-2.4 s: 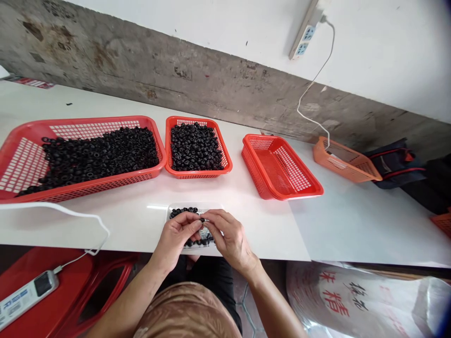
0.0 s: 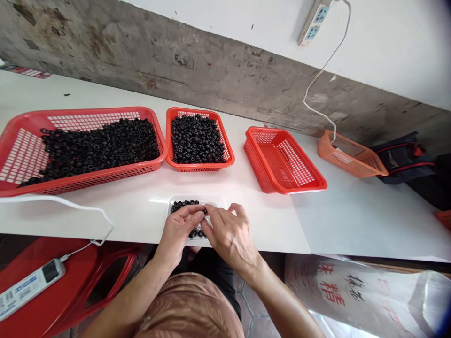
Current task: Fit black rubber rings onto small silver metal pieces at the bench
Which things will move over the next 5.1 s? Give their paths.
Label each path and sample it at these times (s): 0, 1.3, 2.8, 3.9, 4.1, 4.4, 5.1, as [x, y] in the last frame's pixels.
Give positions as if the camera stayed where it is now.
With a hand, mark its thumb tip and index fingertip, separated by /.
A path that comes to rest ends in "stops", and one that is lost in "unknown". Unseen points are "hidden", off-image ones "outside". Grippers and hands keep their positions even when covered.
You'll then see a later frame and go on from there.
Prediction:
black rubber ring: [205, 212] [205, 214] [205, 224] hidden hidden hidden hidden
left hand: [206, 213]/[206, 209] [205, 216]/[209, 214] [209, 227]/[207, 235] [188, 215]/[191, 208] [179, 211]/[183, 208] [182, 211]/[182, 207] [186, 215]/[187, 202]
right hand: [204, 216]/[203, 207] [203, 217]/[200, 207] [200, 229]/[199, 214] [215, 180]/[215, 181] [218, 197]/[215, 197] [204, 205]/[201, 206] [193, 206]/[195, 208]

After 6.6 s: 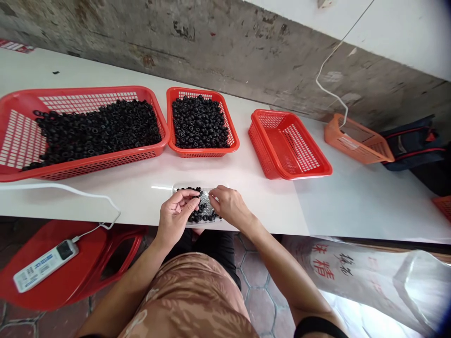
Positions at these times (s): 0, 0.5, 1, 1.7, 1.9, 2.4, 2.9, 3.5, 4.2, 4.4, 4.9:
black rubber ring: [199, 195] hidden hidden hidden hidden hidden [212, 203] [204, 201] [195, 198] [194, 198] [205, 197]
small silver metal piece: hidden [214, 196] [215, 195] [219, 198] [223, 197] [217, 199] [221, 200] hidden hidden hidden hidden
left hand: [199, 199]/[199, 195] [215, 200]/[213, 197] [213, 198]/[215, 198] [218, 198]/[217, 208] [213, 196]/[212, 204] [217, 202]/[217, 207] [215, 202]/[210, 201] [208, 199]/[202, 197] [196, 197]/[195, 193] [195, 195]/[197, 194] [208, 198]/[207, 199]
right hand: [213, 196]/[211, 199] [216, 193]/[213, 196] [219, 194]/[213, 194] [225, 195]/[218, 195] [226, 194]/[219, 195] [220, 197]/[216, 198] [223, 200]/[220, 202] [219, 205]/[211, 194] [207, 204]/[207, 205] [208, 198]/[207, 199] [211, 198]/[201, 195]

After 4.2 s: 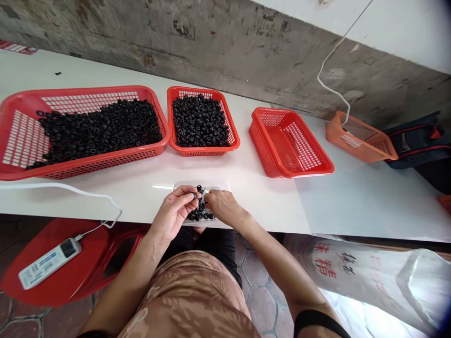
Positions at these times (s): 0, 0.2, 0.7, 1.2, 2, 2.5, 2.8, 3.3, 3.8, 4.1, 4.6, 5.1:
black rubber ring: [195, 196] [194, 196] [206, 195] [207, 196] [207, 198] [212, 198] [214, 198] [213, 200] [212, 200] [212, 199] [212, 203] [212, 209]
left hand: [196, 195]/[195, 191] [196, 193]/[197, 192] [209, 196]/[208, 197] [209, 197]/[209, 198] [209, 199]/[206, 187] [215, 197]/[214, 194] [215, 197]/[214, 202] [214, 199]/[214, 201] [214, 199]/[213, 200] [213, 198]/[215, 201] [214, 203]/[216, 211] [212, 204]/[210, 212]
right hand: [207, 202]/[207, 203] [209, 196]/[207, 198] [211, 196]/[201, 192] [214, 197]/[204, 194] [215, 199]/[204, 193] [213, 201]/[209, 188] [208, 204]/[209, 187] [220, 198]/[208, 193] [206, 208]/[207, 188] [208, 202]/[206, 188] [207, 208]/[204, 195] [207, 213]/[205, 198]

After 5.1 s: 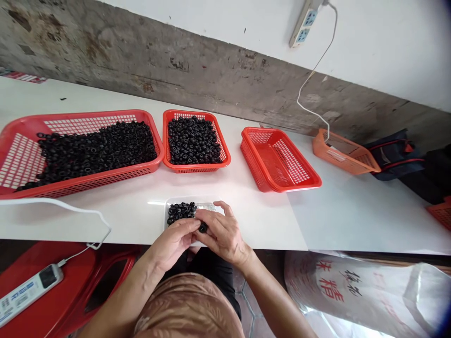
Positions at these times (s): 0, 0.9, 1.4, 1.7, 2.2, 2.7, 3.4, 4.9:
black rubber ring: [203, 227] [209, 181] [212, 161] hidden hidden hidden hidden hidden
left hand: [202, 222]/[201, 230] [211, 230]/[215, 234] [195, 220]/[197, 214] [185, 219]/[190, 213] [156, 206]/[164, 205] [162, 209]/[168, 202] [160, 212]/[162, 208] [162, 216]/[168, 210]
right hand: [198, 231]/[196, 216] [205, 233]/[199, 217] [213, 177]/[211, 169] [217, 181]/[216, 178] [238, 215]/[236, 219] [243, 216]/[238, 217] [240, 215]/[234, 220] [244, 218]/[240, 217]

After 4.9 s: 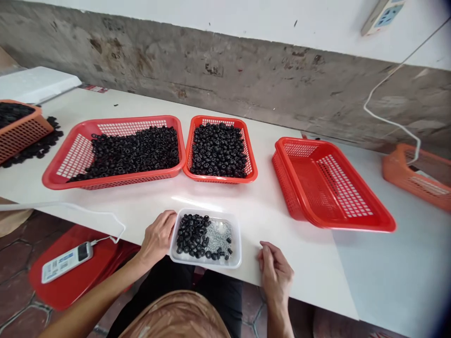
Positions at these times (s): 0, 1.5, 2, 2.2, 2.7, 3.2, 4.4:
left hand: [174, 224]/[181, 218] [162, 223]/[168, 218] [185, 236]/[190, 231] [192, 237]/[197, 231] [198, 245]/[204, 239] [189, 235]/[193, 229] [198, 251]/[200, 230]
right hand: [265, 248]/[260, 244] [212, 242]/[204, 238] [210, 243]/[208, 237] [208, 243]/[205, 236] [202, 243]/[201, 247] [206, 245]/[207, 242] [200, 245]/[202, 243]

